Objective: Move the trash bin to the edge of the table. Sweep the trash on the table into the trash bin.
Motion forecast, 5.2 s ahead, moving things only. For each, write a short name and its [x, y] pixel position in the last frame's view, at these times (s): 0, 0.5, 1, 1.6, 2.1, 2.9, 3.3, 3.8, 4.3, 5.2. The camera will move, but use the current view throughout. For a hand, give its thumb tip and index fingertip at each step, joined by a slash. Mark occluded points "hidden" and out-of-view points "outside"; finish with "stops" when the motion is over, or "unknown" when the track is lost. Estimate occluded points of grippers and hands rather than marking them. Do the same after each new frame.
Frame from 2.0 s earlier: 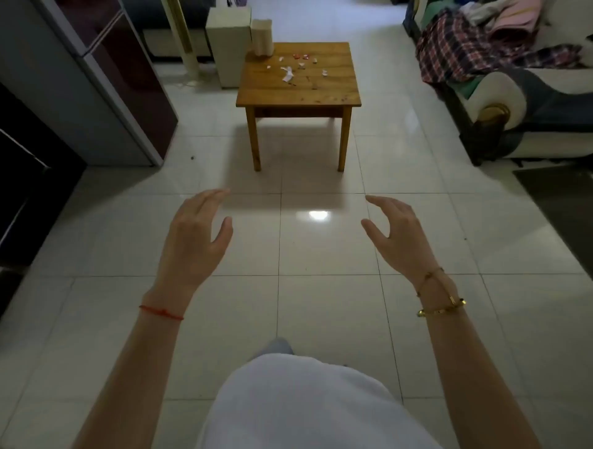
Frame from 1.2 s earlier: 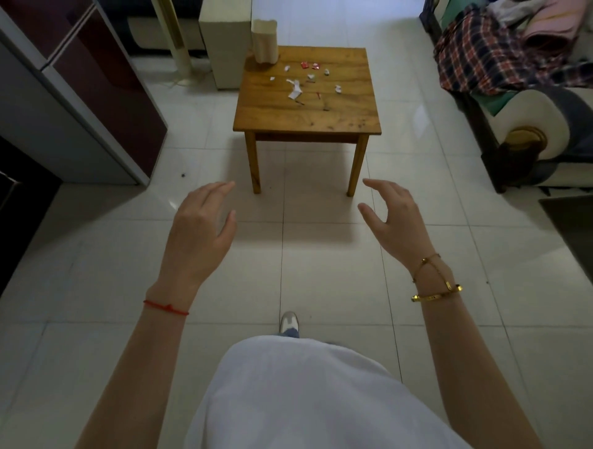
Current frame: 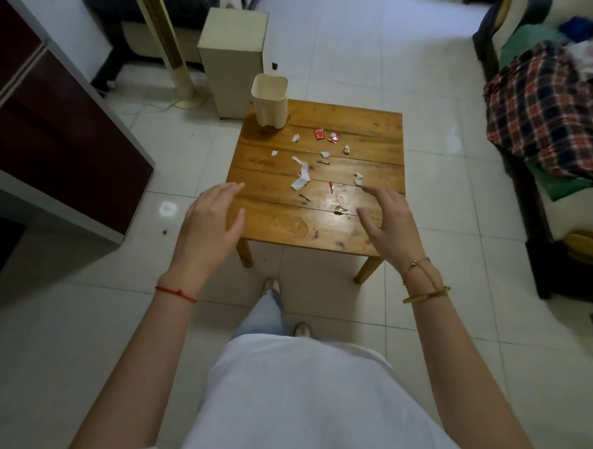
small cream plastic trash bin: [271, 100] [271, 100] [271, 100] [270, 101] [274, 114] [281, 186] [293, 237] [302, 252] [299, 266] [300, 266]
thin red and white wrapper strip: [305, 197] [305, 197] [305, 197] [305, 197] [305, 197] [305, 197] [305, 197] [305, 197] [301, 196] [297, 263]
left hand: [241, 210]/[241, 183] [233, 95]/[231, 82] [252, 79]/[246, 74] [258, 97]/[256, 101] [257, 104]/[257, 114] [265, 189]/[257, 180] [273, 238]/[263, 231] [284, 255]/[282, 248] [279, 267]/[278, 261] [285, 268]/[279, 263]
right hand: [360, 209]/[363, 189] [321, 112]/[325, 100] [311, 87]/[313, 80] [309, 104]/[311, 100] [310, 115]/[313, 110] [329, 181]/[331, 174] [330, 202]/[331, 195] [319, 207]/[319, 198] [301, 205]/[301, 192] [314, 221]/[313, 209]

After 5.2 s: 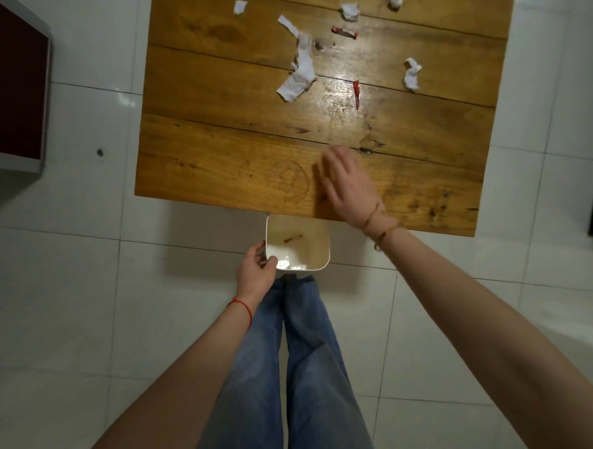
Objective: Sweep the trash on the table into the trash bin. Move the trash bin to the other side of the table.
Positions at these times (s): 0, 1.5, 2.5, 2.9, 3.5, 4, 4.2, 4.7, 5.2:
small cream plastic trash bin: [298, 243] [294, 242] [290, 254] [287, 250] [333, 295] [589, 363] outside outside outside
long white tissue strip: [300, 67] [299, 64] [288, 243] [286, 257] [314, 283] [532, 338] outside outside outside
left hand: [273, 258]/[264, 243] [266, 256]/[261, 239] [269, 270]/[263, 254] [260, 268]/[254, 252] [288, 311]/[281, 272] [549, 366]/[526, 317] outside outside outside
right hand: [326, 177]/[325, 150] [298, 98]/[300, 67] [299, 260]/[293, 244] [302, 233]/[297, 210] [408, 324]/[416, 283] outside outside outside outside

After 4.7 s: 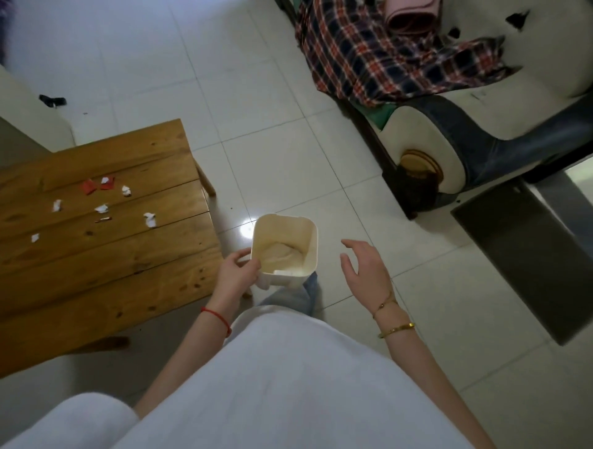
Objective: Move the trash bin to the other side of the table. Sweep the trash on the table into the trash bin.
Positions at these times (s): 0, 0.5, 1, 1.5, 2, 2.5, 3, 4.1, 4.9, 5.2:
small cream plastic trash bin: [284, 249] [289, 144] [258, 105] [251, 103] [224, 126] [216, 160] [218, 181] [213, 178] [213, 178] [214, 170]
long white tissue strip: [280, 256] [286, 150] [257, 112] [256, 110] [230, 132] [220, 166] [219, 188] [212, 186] [216, 178] [217, 175]
small white tissue wad: [126, 192] [126, 192] [126, 192] [126, 192] [126, 192] [126, 192] [126, 192] [123, 190] [192, 178] [216, 174]
left hand: [258, 260]/[250, 249] [270, 150]/[260, 151] [251, 120]/[238, 123] [260, 117]/[248, 128] [237, 136]/[228, 150] [227, 169]/[222, 181] [229, 190]/[225, 198] [224, 186]/[219, 194] [223, 182]/[221, 192] [226, 175]/[225, 186]
right hand: [344, 254]/[343, 242] [332, 121]/[328, 114] [286, 58]/[278, 55] [246, 49]/[237, 53] [195, 86]/[187, 92] [155, 147]/[146, 155] [160, 203]/[141, 213] [133, 182]/[114, 186] [217, 166]/[203, 178] [191, 160]/[178, 169]

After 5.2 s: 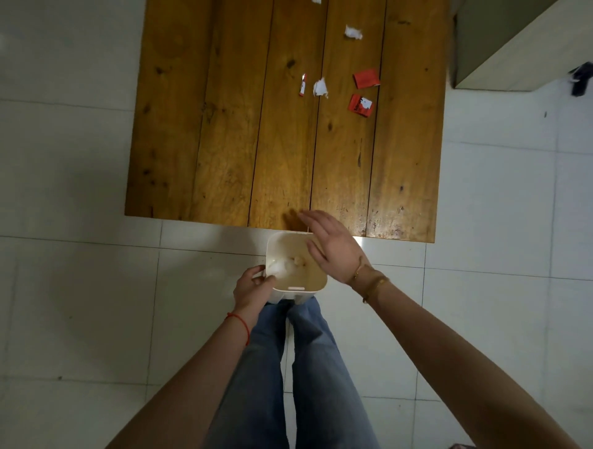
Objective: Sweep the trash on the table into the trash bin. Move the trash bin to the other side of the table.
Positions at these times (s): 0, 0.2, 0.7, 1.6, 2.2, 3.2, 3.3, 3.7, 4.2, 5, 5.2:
small cream plastic trash bin: [296, 264] [295, 268] [315, 275] outside outside outside outside [544, 54] [486, 83] [469, 97] [469, 96]
long white tissue strip: [286, 265] [283, 268] [297, 274] outside outside outside outside hidden hidden hidden hidden
small white tissue wad: [300, 261] [297, 260] [321, 263] outside outside outside outside [527, 59] [474, 90] hidden hidden
red square wrapper: [366, 79] [366, 79] [366, 79] [366, 79] [366, 79] [366, 79] [366, 79] [366, 79] [364, 80] [434, 109] [458, 111]
left hand: [273, 279]/[266, 269] [266, 285]/[260, 269] [271, 292]/[265, 259] outside/[557, 233] outside outside outside [559, 77]/[522, 94] [492, 105]/[470, 115] [482, 109]/[464, 125] [482, 108]/[463, 123]
right hand: [308, 241]/[303, 215] [320, 243]/[318, 218] [395, 312]/[400, 281] outside outside outside outside outside [403, 60]/[375, 58] [475, 83]/[450, 95] [466, 77]/[443, 89]

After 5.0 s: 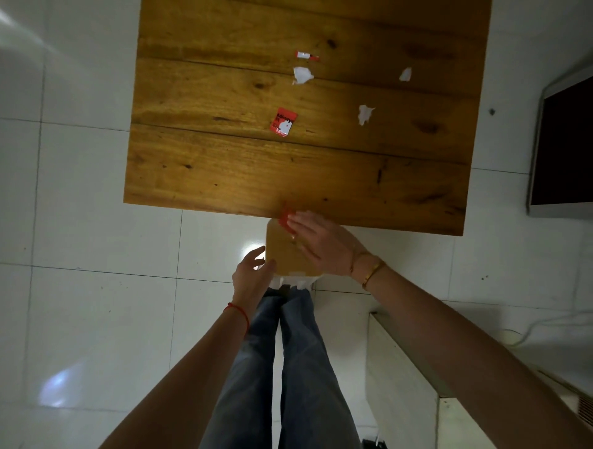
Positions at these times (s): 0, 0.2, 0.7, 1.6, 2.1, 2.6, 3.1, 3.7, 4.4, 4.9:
small cream plastic trash bin: [293, 251] [295, 251] [295, 245] [317, 250] [314, 252] [314, 265] [351, 285] [521, 318] outside outside
red square wrapper: [288, 220] [291, 256] [289, 253] [306, 258] [303, 264] [304, 271] [321, 274] [436, 288] outside outside
red wrapper with white print: [284, 122] [284, 122] [277, 136] [319, 254] [321, 262] [323, 272] [351, 287] [478, 313] outside outside
left hand: [274, 259]/[265, 249] [276, 260]/[267, 249] [274, 249]/[266, 241] [296, 255]/[285, 245] [298, 257]/[285, 249] [288, 281]/[279, 261] [297, 299]/[294, 262] [457, 314]/[473, 291] outside outside
right hand: [299, 244]/[291, 221] [302, 229]/[292, 207] [284, 160]/[277, 134] [353, 137]/[362, 110] [309, 269]/[300, 243] [341, 268]/[345, 238] [428, 344]/[443, 312] outside outside outside

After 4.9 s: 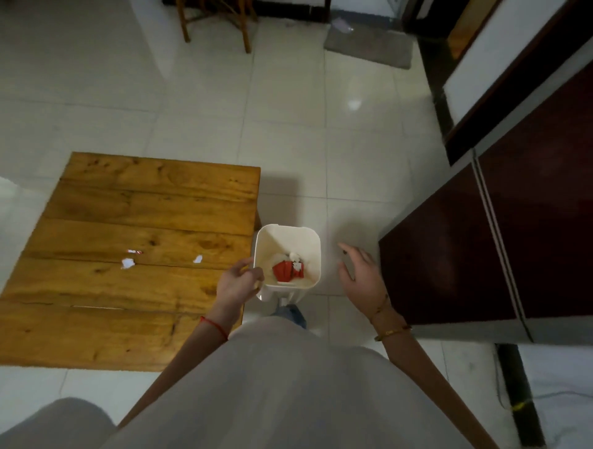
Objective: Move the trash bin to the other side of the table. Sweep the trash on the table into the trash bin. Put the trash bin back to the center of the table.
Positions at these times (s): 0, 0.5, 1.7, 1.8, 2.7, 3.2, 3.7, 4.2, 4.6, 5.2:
small cream plastic trash bin: [287, 260] [262, 212] [266, 254] [267, 256] [261, 258] [259, 256] [257, 257] [260, 259] [264, 260] [252, 250]
red square wrapper: [283, 271] [262, 223] [271, 259] [272, 261] [264, 261] [259, 260] [257, 262] [262, 263] [271, 263] [258, 251]
red wrapper with white print: [297, 268] [272, 215] [268, 250] [269, 252] [261, 253] [256, 253] [254, 254] [259, 256] [258, 251] [255, 242]
flat white tissue piece: [128, 264] [128, 264] [128, 264] [128, 264] [128, 264] [128, 264] [145, 264] [226, 267] [268, 264] [256, 251]
left hand: [259, 276]/[258, 262] [247, 236]/[242, 225] [275, 266]/[267, 275] [274, 266]/[268, 277] [266, 268]/[262, 278] [260, 266]/[258, 278] [256, 267]/[255, 278] [263, 271]/[259, 280] [272, 271]/[266, 280] [261, 265]/[254, 274]
right hand: [340, 261]/[341, 245] [295, 185]/[289, 174] [208, 247]/[191, 249] [208, 250]/[191, 252] [239, 250]/[228, 258] [148, 252]/[128, 252] [165, 259]/[145, 260] [237, 254]/[222, 263] [270, 252]/[262, 260] [258, 230]/[258, 235]

